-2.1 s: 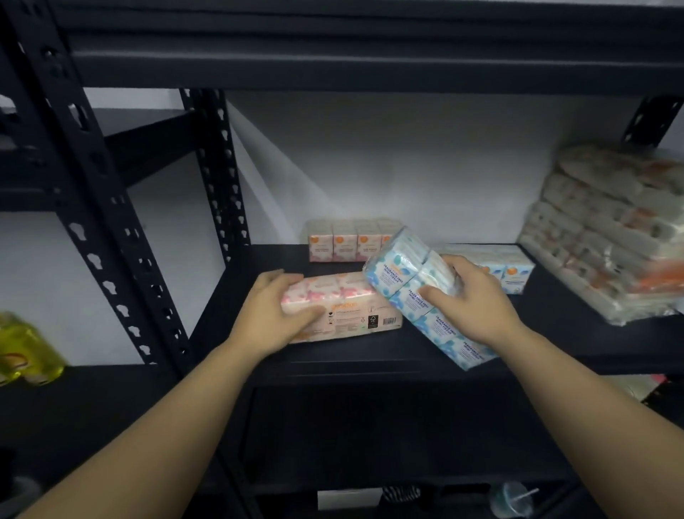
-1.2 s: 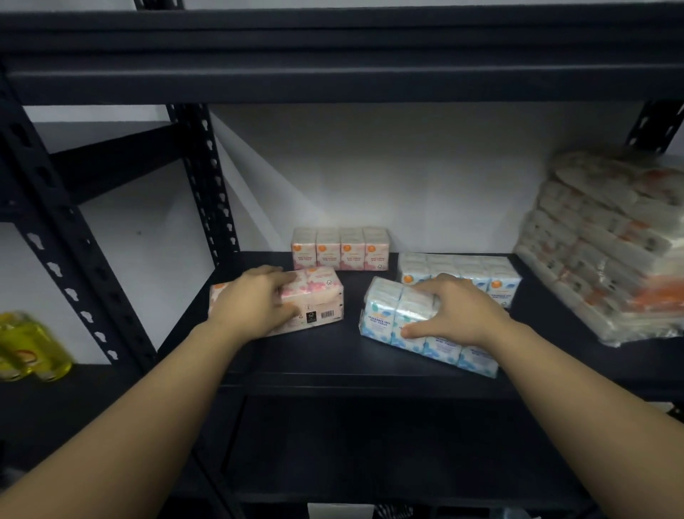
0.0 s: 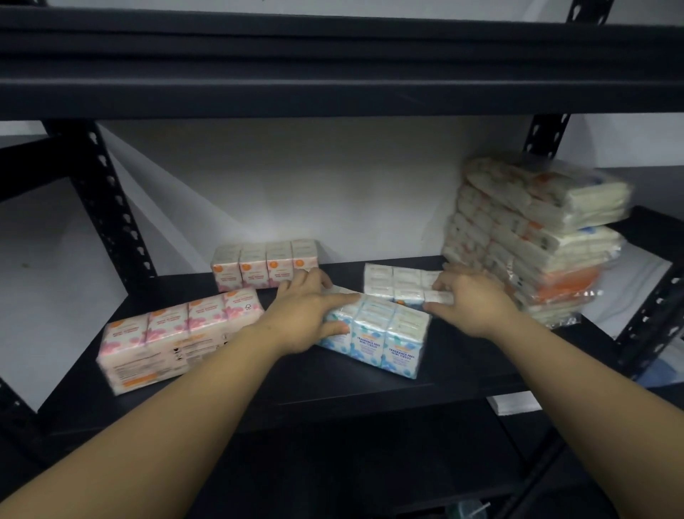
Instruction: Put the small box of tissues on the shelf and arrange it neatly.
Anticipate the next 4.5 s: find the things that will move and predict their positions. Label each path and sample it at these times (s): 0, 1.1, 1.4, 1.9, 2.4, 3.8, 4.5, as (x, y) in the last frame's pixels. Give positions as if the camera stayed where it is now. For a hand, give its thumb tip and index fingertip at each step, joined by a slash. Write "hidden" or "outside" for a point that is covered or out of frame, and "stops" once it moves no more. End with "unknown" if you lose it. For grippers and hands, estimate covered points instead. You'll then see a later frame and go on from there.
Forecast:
pink tissue multipack: (182, 338) (198, 335) (250, 317) (257, 315) (314, 293) (371, 258) (371, 259)
blue tissue multipack: (366, 331) (431, 344) stops
blue tissue multipack: (420, 287) (500, 324) stops
left hand: (349, 321)/(360, 286) (218, 327)/(191, 315) (261, 341)/(238, 299) (257, 325)/(245, 280) (315, 306)/(304, 271) (354, 259)/(350, 239) (314, 261)/(316, 239)
right hand: (423, 308)/(436, 294) (288, 302)/(297, 280) (264, 317)/(273, 288) (335, 303)/(347, 263) (380, 310)/(394, 275) (396, 307)/(405, 273) (393, 308)/(403, 274)

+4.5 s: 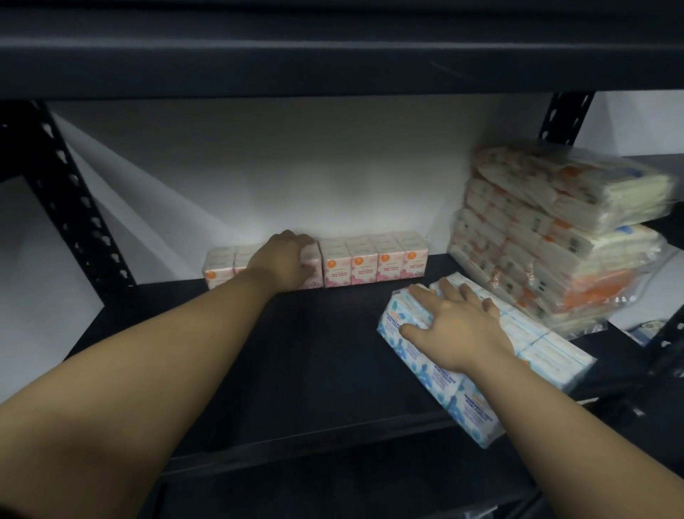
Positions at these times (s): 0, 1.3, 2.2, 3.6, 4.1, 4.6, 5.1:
left hand: (312, 266)/(312, 240) (315, 365)/(311, 336) outside outside outside outside outside
right hand: (403, 321)/(412, 280) (402, 314)/(419, 281) outside outside outside outside outside

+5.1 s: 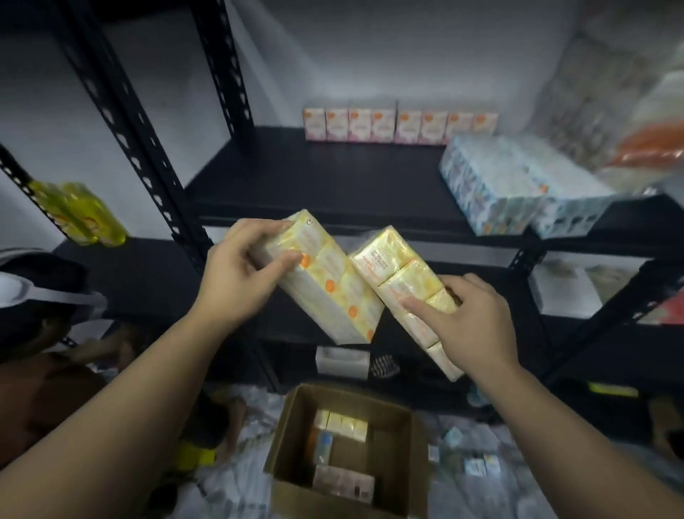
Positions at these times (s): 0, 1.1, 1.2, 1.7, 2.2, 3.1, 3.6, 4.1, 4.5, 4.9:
yellow tissue multipack: (324, 278) (273, 126) (279, 129) (266, 97) (279, 108) (254, 151) (256, 152) (256, 153) (253, 149) (251, 145)
yellow tissue multipack: (411, 300) (342, 127) (346, 128) (351, 131) (350, 132) (337, 102) (346, 146) (367, 152) (352, 158) (339, 153)
left hand: (297, 256)/(289, 229) (261, 96)/(256, 79) (266, 100)/(256, 83) (281, 76)/(277, 45) (305, 124)/(290, 52) (296, 147)/(290, 122) (297, 150)/(291, 122) (296, 150)/(294, 121) (295, 142)/(298, 121) (378, 171)/(358, 164)
right hand: (405, 299)/(423, 289) (339, 165)/(374, 144) (342, 164)/(375, 144) (352, 163)/(377, 142) (352, 162)/(378, 142) (362, 109)/(376, 114) (349, 130)/(373, 127) (367, 130)/(408, 114) (380, 140)/(406, 144) (375, 139)/(370, 135)

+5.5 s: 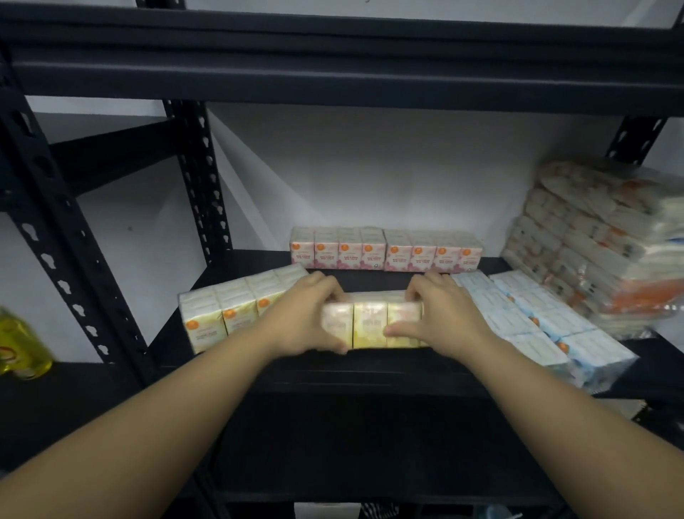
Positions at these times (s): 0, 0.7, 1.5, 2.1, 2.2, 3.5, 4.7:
blue tissue multipack: (508, 323) (508, 323) (508, 323) (508, 323) (508, 323) (508, 323) (514, 354)
yellow tissue multipack: (245, 306) (246, 304) (244, 305) (244, 288) (248, 285) (340, 264) (339, 259)
yellow tissue multipack: (371, 321) (377, 327) (369, 317) (364, 287) (366, 284) (440, 269) (444, 269)
left hand: (349, 350)/(344, 303) (272, 299)/(261, 268) (270, 303)/(262, 270) (266, 285)/(265, 258) (270, 283)/(268, 256) (355, 263)/(352, 241) (460, 331)/(464, 296)
right hand: (383, 333)/(408, 305) (336, 293)/(357, 287) (346, 317)/(359, 278) (356, 293)/(344, 262) (358, 289)/(348, 258) (421, 275)/(423, 251) (464, 341)/(469, 312)

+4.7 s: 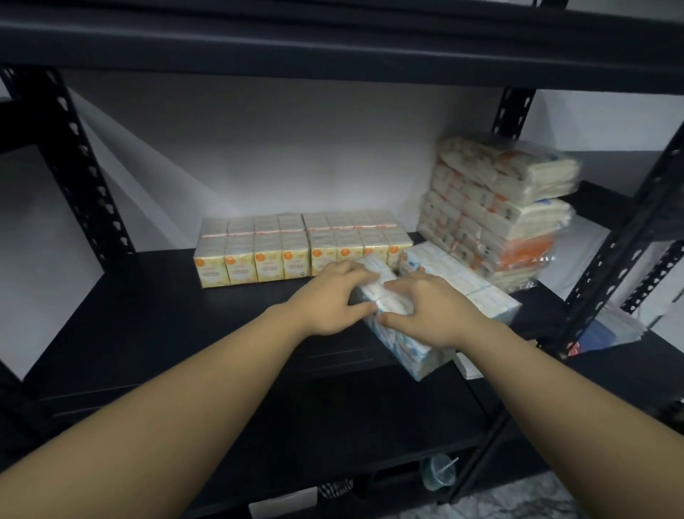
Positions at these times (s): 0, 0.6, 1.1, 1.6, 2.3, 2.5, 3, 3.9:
blue tissue multipack: (401, 319) (292, 326) (260, 301) (237, 287) (243, 281) (247, 282) stops
blue tissue multipack: (460, 280) (460, 280) (460, 280) (460, 280) (460, 280) (460, 280) (457, 296) (381, 278)
left hand: (375, 305)/(377, 272) (315, 330)/(304, 307) (229, 308)/(228, 284) (193, 291)/(186, 278) (197, 285)/(189, 275) (208, 288)/(206, 266) (291, 278)/(282, 250) (284, 282)/(280, 252)
right hand: (377, 314)/(383, 286) (314, 301)/(325, 282) (315, 301)/(304, 274) (298, 289)/(303, 265) (299, 286)/(304, 266) (299, 290)/(305, 264) (422, 282)/(433, 258) (361, 288)/(348, 261)

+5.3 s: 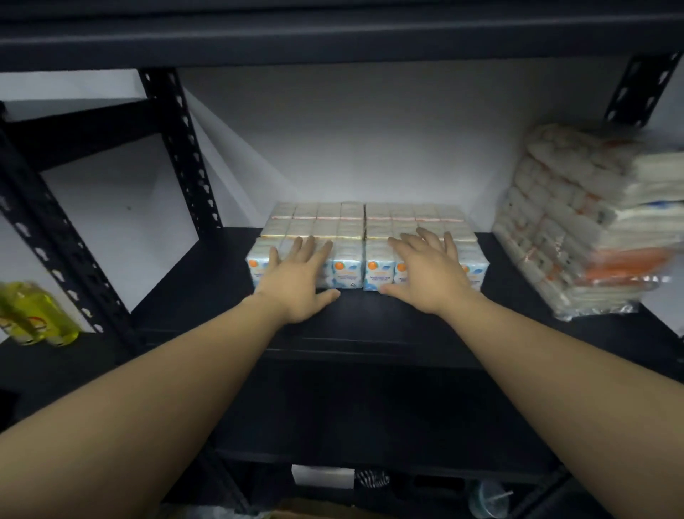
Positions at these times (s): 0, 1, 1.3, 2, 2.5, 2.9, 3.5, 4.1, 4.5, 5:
yellow tissue multipack: hidden outside outside outside outside outside (190, 444) (260, 325) (279, 300) (264, 294)
pink tissue multipack: hidden outside outside outside outside outside (365, 505) (436, 319) (429, 308) (427, 305)
left hand: (339, 287)/(329, 237) outside outside outside outside outside (200, 479)/(197, 397) (255, 336)/(257, 287) (261, 301)/(275, 269) (361, 284)/(355, 256)
right hand: (381, 285)/(391, 237) outside outside outside outside outside outside/(430, 502) (457, 355)/(485, 298) (451, 332)/(457, 280) (458, 297)/(477, 261)

